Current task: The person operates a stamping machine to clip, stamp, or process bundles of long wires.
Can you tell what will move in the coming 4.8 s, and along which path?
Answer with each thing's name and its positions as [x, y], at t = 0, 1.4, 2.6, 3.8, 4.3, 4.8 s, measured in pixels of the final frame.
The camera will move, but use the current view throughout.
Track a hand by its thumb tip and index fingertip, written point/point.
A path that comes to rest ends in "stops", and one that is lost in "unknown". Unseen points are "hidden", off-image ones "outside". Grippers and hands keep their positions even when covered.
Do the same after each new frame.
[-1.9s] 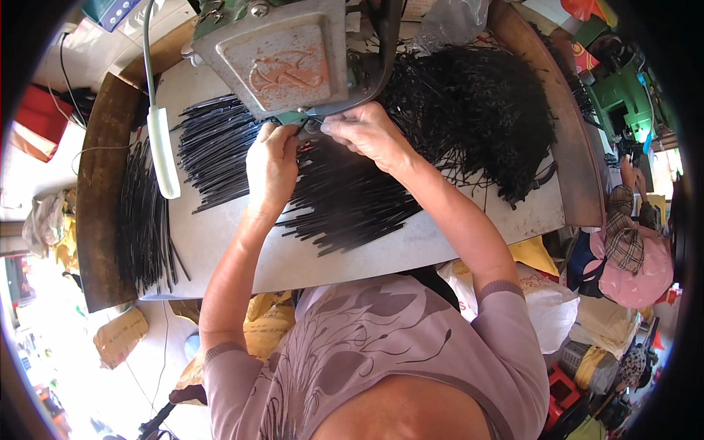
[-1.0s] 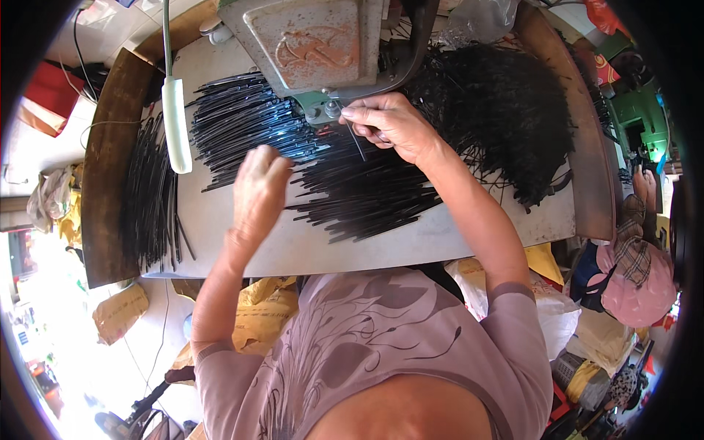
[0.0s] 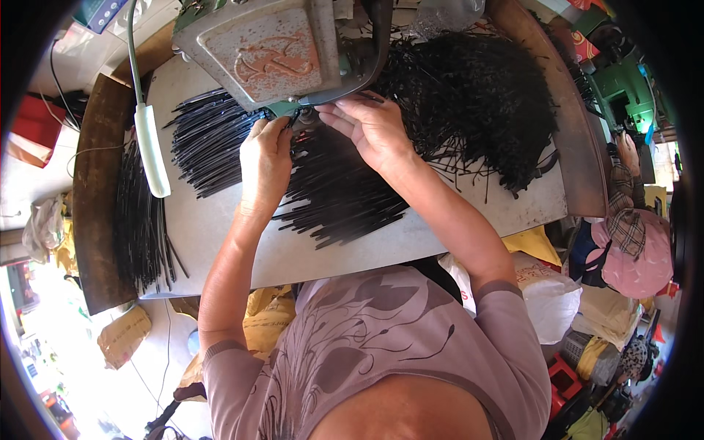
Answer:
black folding rib assembly: [299, 114] [307, 164] [306, 110] [310, 110] [317, 128] [280, 180]
left hand: [288, 129]/[287, 117] [309, 178]/[310, 181] [278, 109]/[292, 117] [281, 111]/[293, 118] [281, 120]/[288, 125] [282, 136]/[283, 136]
right hand: [342, 98]/[340, 96] [319, 134]/[315, 135] [347, 91]/[337, 93] [348, 91]/[338, 94] [493, 129]/[488, 120] [385, 139]/[385, 128]

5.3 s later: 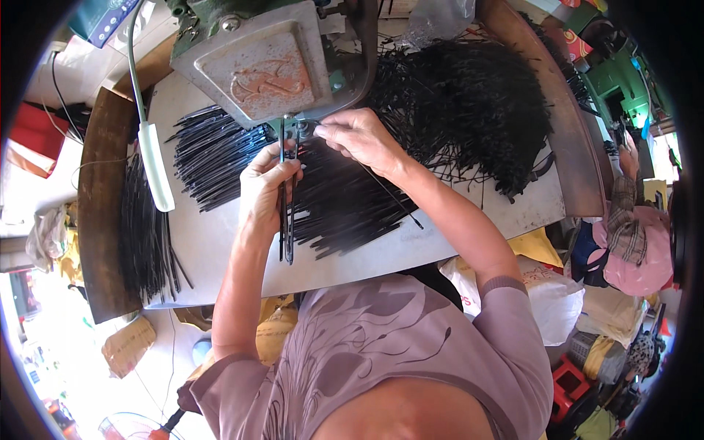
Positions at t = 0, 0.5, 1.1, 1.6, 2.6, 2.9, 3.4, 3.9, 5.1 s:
black folding rib assembly: [287, 200] [287, 204] [291, 203] [296, 201] [297, 199] [297, 198] [294, 200] hidden [197, 238]
thin black wire rod: [387, 191] [388, 193] [382, 194] [355, 205] [324, 202] [323, 201] [317, 204] hidden hidden
left hand: [297, 161]/[293, 144] [299, 164]/[293, 143] [301, 164]/[296, 144] [302, 155]/[300, 168] [303, 142]/[290, 145] [304, 142]/[292, 146] [301, 145]/[290, 150] [236, 185]/[228, 176] [310, 167]/[311, 162]
right hand: [318, 130]/[319, 138] [314, 129]/[314, 139] [312, 130]/[315, 142] [313, 136]/[314, 148] [305, 131]/[303, 145] [304, 131]/[305, 145] [313, 134]/[315, 144] [405, 123]/[401, 123] [418, 155]/[418, 153]

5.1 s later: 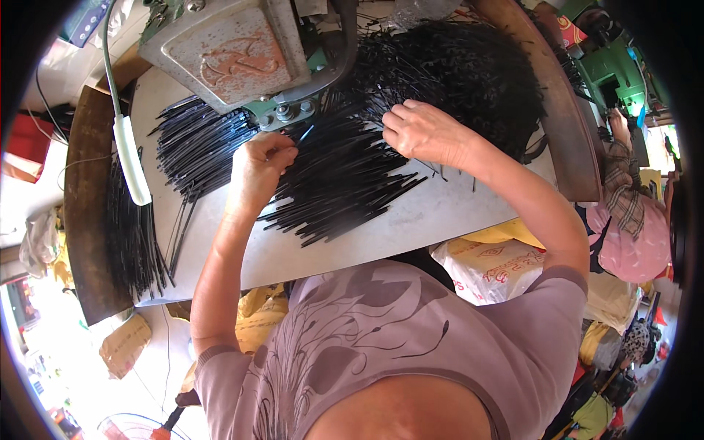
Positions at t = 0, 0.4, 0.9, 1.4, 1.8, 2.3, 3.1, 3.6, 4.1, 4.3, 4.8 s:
black folding rib assembly: [288, 144] [274, 151] [267, 158] [273, 118] [275, 115] [291, 116] [331, 100] [340, 101] [353, 102] [276, 112] [274, 115]
left hand: [293, 152]/[293, 148] [290, 153]/[288, 147] [271, 158]/[275, 154] [270, 134]/[271, 121] [271, 131]/[273, 118] [292, 148]/[292, 136] [242, 178]/[241, 167] [142, 160]/[142, 151] [253, 137]/[255, 119] [263, 133]/[263, 119] [265, 133]/[265, 118]
right hand: [405, 137]/[405, 135] [392, 122]/[387, 114] [311, 124]/[311, 126] [296, 118]/[298, 119] [292, 114]/[299, 115] [289, 114]/[293, 121] [329, 97]/[327, 103] [341, 103]/[335, 107] [326, 111]/[323, 113] [325, 96]/[321, 97] [315, 93]/[313, 89]

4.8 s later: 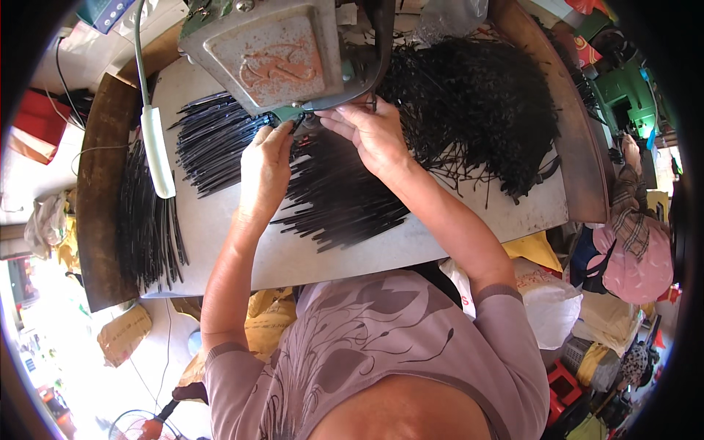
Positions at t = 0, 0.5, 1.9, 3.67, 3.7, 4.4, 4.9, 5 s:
black folding rib assembly: [299, 120] [303, 117] [323, 154] [310, 115] [307, 115] [326, 115] [292, 177] [287, 183]
left hand: [289, 137]/[290, 122] [283, 140]/[289, 123] [315, 171]/[314, 180] [276, 113]/[290, 121] [275, 114]/[289, 122] [279, 120]/[287, 125] [289, 138]/[286, 139] [288, 140]/[287, 142]
right hand: [341, 101]/[339, 98] [341, 104]/[339, 102] [343, 129]/[332, 134] [357, 92]/[346, 97] [355, 93]/[345, 97] [383, 107]/[380, 106] [513, 110]/[513, 100] [505, 109]/[506, 100]

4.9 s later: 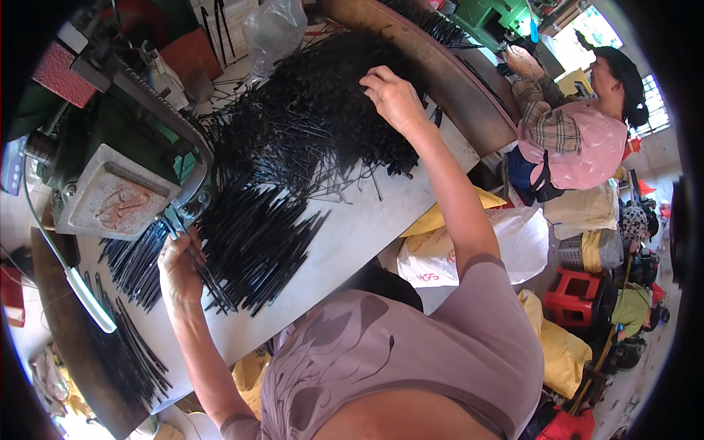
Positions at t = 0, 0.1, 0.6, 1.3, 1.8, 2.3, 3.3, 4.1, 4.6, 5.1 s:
black folding rib assembly: [200, 266] [199, 273] [205, 291] [206, 284] [207, 281] [208, 281] [212, 274] [213, 272] hidden hidden
thin black wire rod: hidden hidden hidden [280, 226] [279, 226] [276, 229] [243, 263] [236, 275] hidden hidden
left hand: [182, 236]/[180, 237] [182, 237]/[182, 238] [184, 242]/[184, 237] [190, 238]/[186, 221] [191, 236]/[185, 217] [191, 234]/[189, 222] [195, 225]/[197, 232] [192, 223]/[184, 231] [145, 307]/[135, 302] [220, 241]/[214, 234]
right hand: [367, 91]/[363, 83] [357, 96]/[353, 87] [265, 175]/[257, 168] [195, 204]/[203, 214] [193, 204]/[201, 214] [196, 207]/[202, 216] [192, 215]/[197, 228] [231, 169]/[232, 173] [268, 161]/[268, 157] [281, 156]/[287, 151]

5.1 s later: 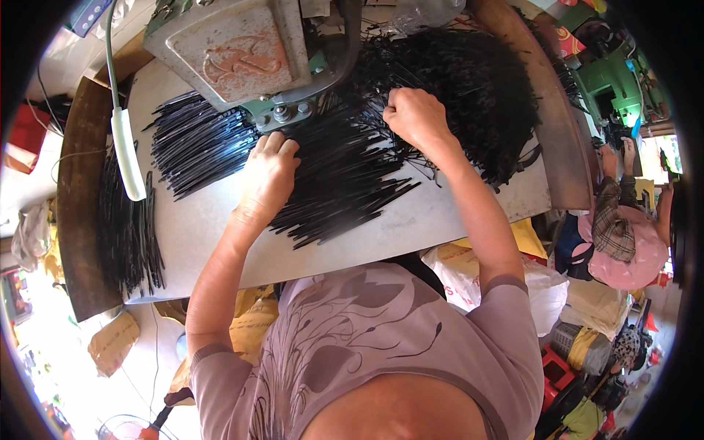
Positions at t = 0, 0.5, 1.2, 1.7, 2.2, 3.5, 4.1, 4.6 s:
black folding rib assembly: hidden [262, 163] [265, 119] [272, 117] [272, 116] [339, 120] [336, 154] [329, 153]
left hand: [295, 158]/[293, 150] [281, 162]/[279, 154] [262, 135]/[258, 124] [270, 132]/[266, 123] [270, 130]/[268, 122] [298, 137]/[300, 139] [237, 170]/[238, 165] [235, 165]/[233, 158]
right hand: [391, 110]/[398, 109] [361, 106]/[364, 106] [316, 102]/[311, 104] [321, 92]/[315, 93] [318, 91]/[313, 94] [342, 107]/[338, 105] [326, 125]/[328, 138] [311, 122]/[319, 141]

